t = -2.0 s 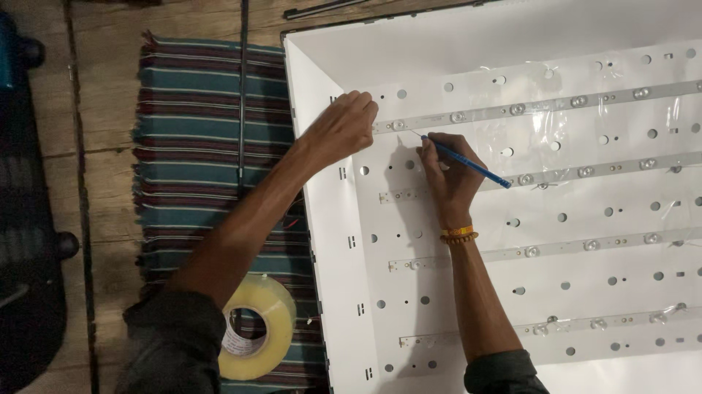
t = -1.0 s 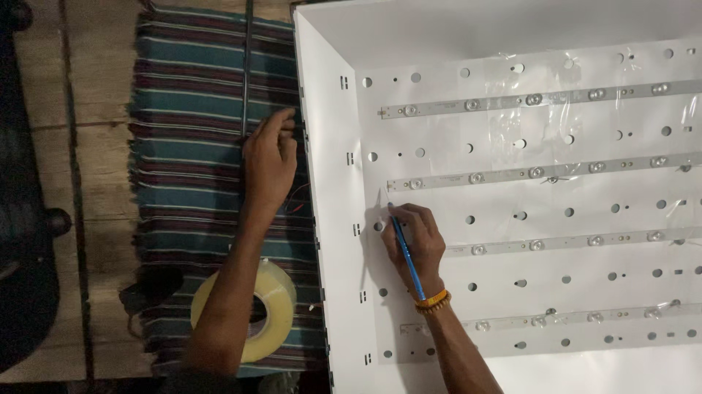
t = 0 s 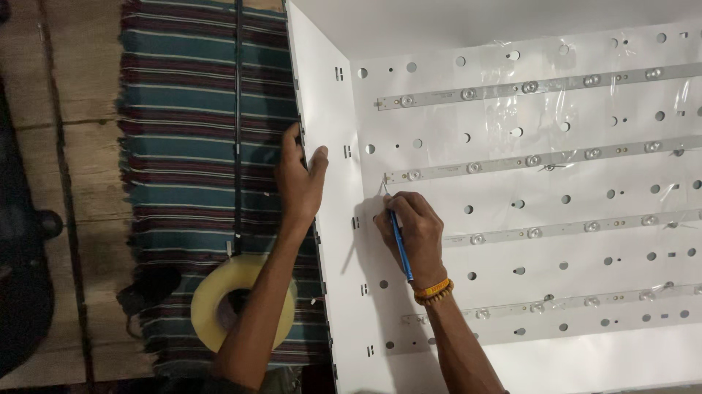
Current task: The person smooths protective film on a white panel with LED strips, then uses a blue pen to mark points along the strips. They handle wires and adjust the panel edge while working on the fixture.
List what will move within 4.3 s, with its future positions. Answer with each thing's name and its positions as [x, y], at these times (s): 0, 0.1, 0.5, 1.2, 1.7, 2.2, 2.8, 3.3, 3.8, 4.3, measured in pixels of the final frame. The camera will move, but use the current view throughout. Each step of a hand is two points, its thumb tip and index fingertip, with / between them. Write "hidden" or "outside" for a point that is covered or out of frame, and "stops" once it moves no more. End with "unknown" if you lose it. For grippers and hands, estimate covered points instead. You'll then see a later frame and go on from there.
blue pen-like craft knife: [398, 235] [399, 236] [433, 233] [443, 239] [456, 234] [456, 228] [444, 224] [414, 227] [409, 228] [405, 222]
left hand: [324, 150]/[302, 125] [325, 149]/[303, 124] [325, 150]/[299, 123] [334, 187]/[318, 164] [382, 203]/[365, 180] [412, 229]/[387, 195] [355, 182]/[360, 200] [351, 180]/[357, 194] stops
right hand: [380, 210]/[389, 204] [379, 212]/[388, 205] [408, 211]/[407, 201] [420, 209]/[420, 202] [433, 204]/[434, 196] [439, 198]/[439, 193] [423, 194]/[420, 186] [398, 204]/[397, 190] [395, 201]/[395, 189] [388, 198]/[391, 185]

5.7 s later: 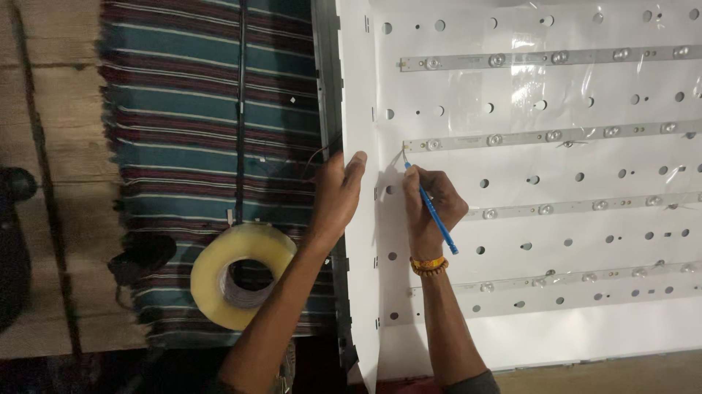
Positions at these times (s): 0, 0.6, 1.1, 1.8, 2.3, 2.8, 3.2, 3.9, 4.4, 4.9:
blue pen-like craft knife: [430, 206] [417, 206] [427, 203] [436, 189] [438, 181] [426, 185] [409, 201] [430, 187] [459, 214] [462, 216]
white perforated reflector sheet: [526, 173] [536, 174] [535, 173] [535, 172] [526, 176] [525, 177] [523, 183] [510, 187] [521, 176] [528, 169]
left hand: [363, 153]/[365, 161] [363, 153]/[364, 148] [360, 151]/[359, 142] [349, 151]/[332, 116] [351, 152]/[337, 118] [350, 152]/[336, 119] [355, 153]/[341, 119] [355, 153]/[328, 116] [388, 155]/[390, 140] [387, 155]/[389, 147]
right hand: [412, 168]/[412, 170] [404, 176]/[410, 173] [411, 168]/[412, 166] [414, 164]/[417, 152] [412, 163]/[412, 153] [403, 168]/[405, 158] [397, 177]/[399, 163] [404, 165]/[405, 162] [440, 183]/[442, 181] [442, 185]/[444, 183]

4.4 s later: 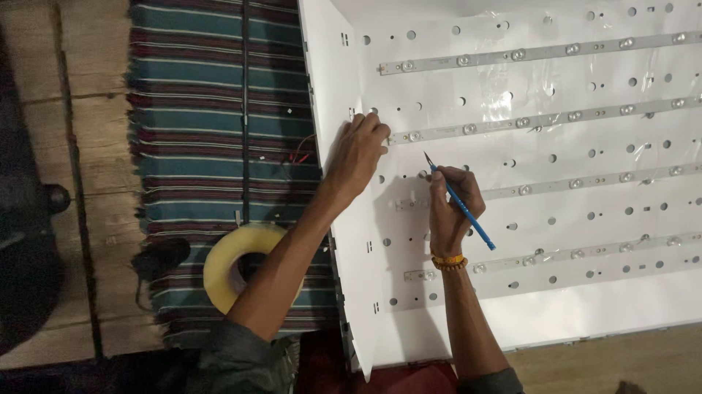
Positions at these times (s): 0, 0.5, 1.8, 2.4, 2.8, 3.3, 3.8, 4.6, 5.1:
blue pen-like craft knife: [460, 202] [462, 204] [464, 205] [435, 192] [438, 188] [440, 188] [439, 188] [412, 184] [410, 182]
left hand: [386, 151]/[386, 136] [384, 151]/[386, 144] [382, 147]/[384, 132] [381, 141]/[379, 135] [379, 143]/[383, 110] [373, 138]/[385, 106] [382, 129]/[392, 101] [345, 146]/[345, 133] [354, 147]/[353, 134]
right hand: [438, 173]/[440, 172] [440, 176]/[442, 173] [442, 176]/[446, 173] [413, 166]/[416, 162] [416, 161]/[420, 158] [417, 160]/[420, 157] [417, 160]/[420, 157] [393, 158]/[399, 151] [393, 161]/[394, 152]

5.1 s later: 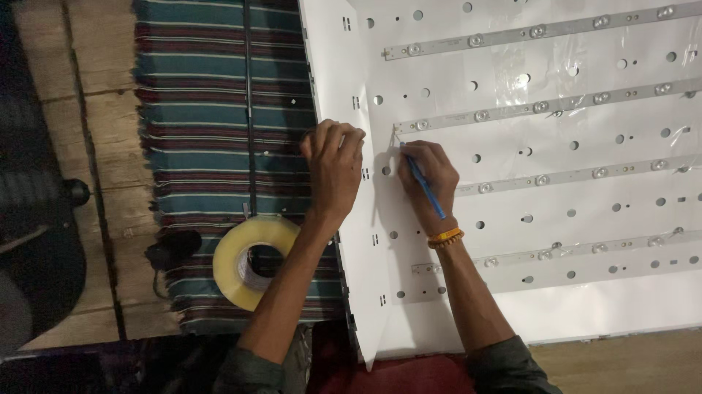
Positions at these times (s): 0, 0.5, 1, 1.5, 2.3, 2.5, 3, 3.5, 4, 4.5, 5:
blue pen-like craft knife: [421, 180] [421, 182] [427, 171] [457, 130] [460, 258] [442, 283] [424, 283] [422, 280] [419, 280] [436, 271] [441, 271]
left hand: [363, 146]/[362, 133] [381, 142]/[383, 132] [383, 145]/[382, 125] [380, 139]/[381, 138] [363, 145]/[354, 136] [342, 152]/[336, 142] [350, 182]/[332, 158] [348, 189]/[332, 165] [345, 189]/[334, 169] [346, 188]/[336, 168] [343, 191]/[336, 174]
right hand: [403, 158]/[404, 149] [404, 161]/[404, 149] [406, 152]/[405, 143] [420, 139]/[424, 132] [433, 227]/[429, 219] [418, 253]/[419, 243] [407, 253]/[412, 244] [407, 250]/[411, 239] [403, 251]/[408, 246] [415, 252]/[415, 241] [420, 255]/[417, 245]

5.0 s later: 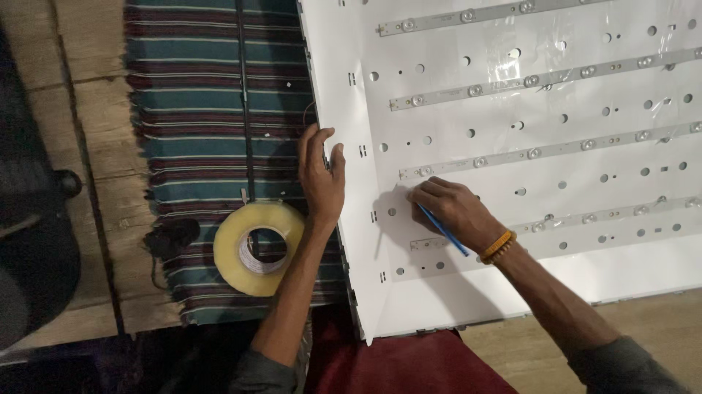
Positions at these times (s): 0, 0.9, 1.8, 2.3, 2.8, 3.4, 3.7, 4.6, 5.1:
blue pen-like craft knife: [437, 222] [435, 218] [435, 220] [416, 222] [421, 223] [446, 217] [436, 223] [431, 220] [417, 228]
right hand: [416, 208]/[413, 198] [410, 203]/[410, 191] [412, 204]/[411, 189] [401, 198]/[405, 191] [405, 197]/[408, 194] [422, 192]/[418, 191] [411, 196]/[410, 191] [409, 200]/[411, 190] [409, 198]/[410, 181]

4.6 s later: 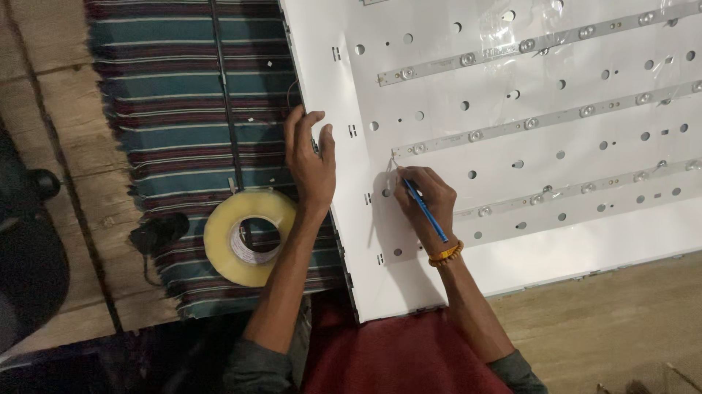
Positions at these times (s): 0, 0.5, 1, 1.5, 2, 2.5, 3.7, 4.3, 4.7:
blue pen-like craft knife: [421, 204] [408, 212] [406, 217] [403, 215] [398, 212] [404, 207] [421, 177] [473, 208] [480, 216]
left hand: [328, 130]/[321, 115] [328, 130]/[322, 116] [328, 130]/[323, 117] [326, 128]/[320, 116] [325, 129]/[320, 118] [326, 128]/[320, 118] [379, 166]/[391, 159] [377, 167]/[385, 163] [387, 161]/[379, 152]
right hand: [398, 184]/[400, 174] [398, 181]/[398, 164] [393, 187]/[395, 176] [391, 184]/[393, 172] [389, 184]/[390, 172] [392, 177]/[393, 169] [401, 167]/[405, 164] [441, 185]/[444, 183] [449, 184]/[452, 179]

